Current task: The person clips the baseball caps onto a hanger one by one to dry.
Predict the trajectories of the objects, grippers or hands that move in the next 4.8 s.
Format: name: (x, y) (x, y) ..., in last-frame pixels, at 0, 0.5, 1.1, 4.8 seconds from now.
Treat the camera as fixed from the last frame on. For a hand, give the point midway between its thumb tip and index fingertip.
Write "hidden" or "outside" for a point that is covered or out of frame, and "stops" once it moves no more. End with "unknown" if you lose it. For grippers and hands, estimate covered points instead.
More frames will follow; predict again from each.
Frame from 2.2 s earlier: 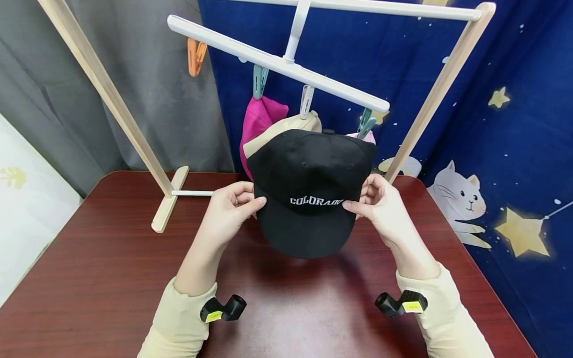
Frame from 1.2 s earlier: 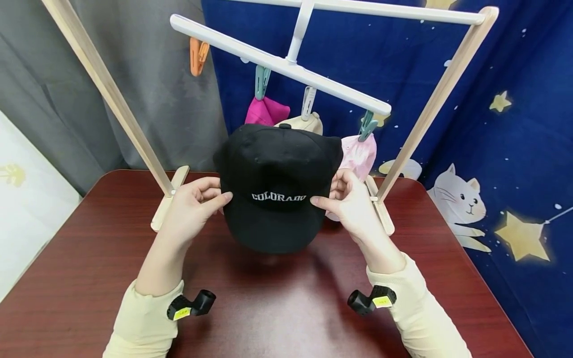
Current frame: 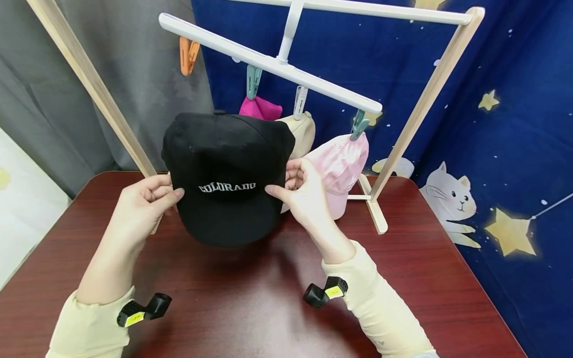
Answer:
black COLORADO baseball cap: (227, 177) (205, 173) (181, 172) (167, 158)
left hand: (177, 188) (151, 187) (127, 188) (123, 181)
right hand: (270, 178) (250, 176) (232, 172) (212, 152)

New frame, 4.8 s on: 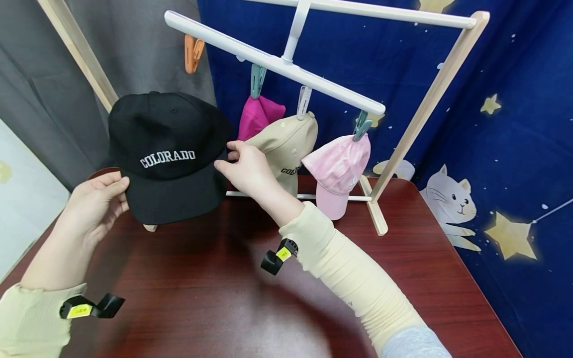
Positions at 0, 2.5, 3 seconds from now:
right hand: (215, 151) (209, 75) (203, 68)

